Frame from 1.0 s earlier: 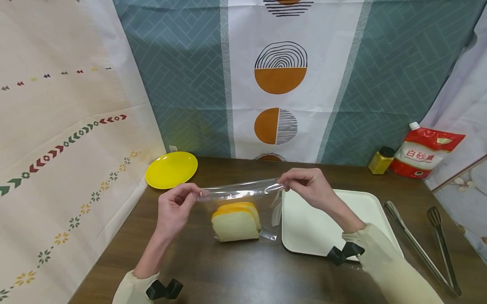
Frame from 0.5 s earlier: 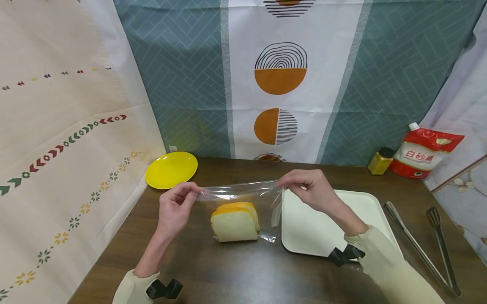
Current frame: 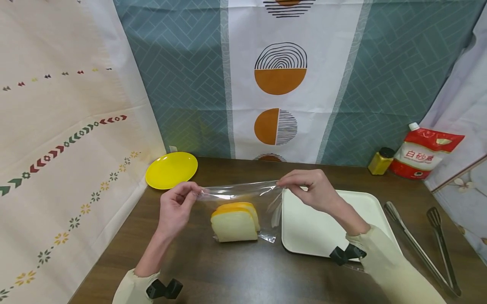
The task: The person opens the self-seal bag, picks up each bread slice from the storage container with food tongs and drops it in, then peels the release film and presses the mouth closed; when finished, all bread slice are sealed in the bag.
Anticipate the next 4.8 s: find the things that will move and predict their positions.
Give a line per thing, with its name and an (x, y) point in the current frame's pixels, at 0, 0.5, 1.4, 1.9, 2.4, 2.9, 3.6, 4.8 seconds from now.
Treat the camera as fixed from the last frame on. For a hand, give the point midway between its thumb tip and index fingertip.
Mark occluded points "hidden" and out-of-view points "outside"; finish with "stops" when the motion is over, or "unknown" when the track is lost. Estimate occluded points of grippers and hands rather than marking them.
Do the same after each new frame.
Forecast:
left hand: (196, 191) (195, 191) (196, 192) (203, 194) (199, 194) (202, 192) (204, 194) (203, 200)
right hand: (281, 187) (280, 190) (278, 190) (279, 190) (279, 187) (271, 183) (218, 200) (255, 198)

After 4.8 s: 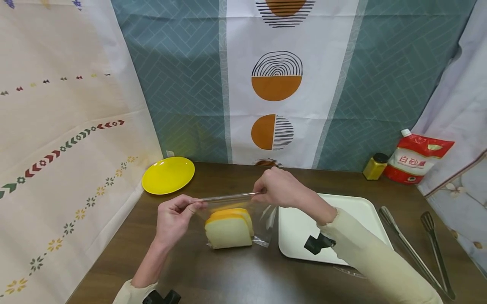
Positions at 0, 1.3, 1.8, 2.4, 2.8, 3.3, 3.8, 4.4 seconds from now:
clear self-seal bag with bread slices: (234, 222) (236, 224) (237, 224) (235, 234) (237, 226) (239, 218) (239, 215) (241, 213)
left hand: (200, 204) (199, 204) (197, 203) (192, 208) (201, 191) (208, 179) (211, 176) (215, 178)
right hand: (252, 202) (274, 202) (275, 202) (275, 211) (273, 199) (271, 188) stops

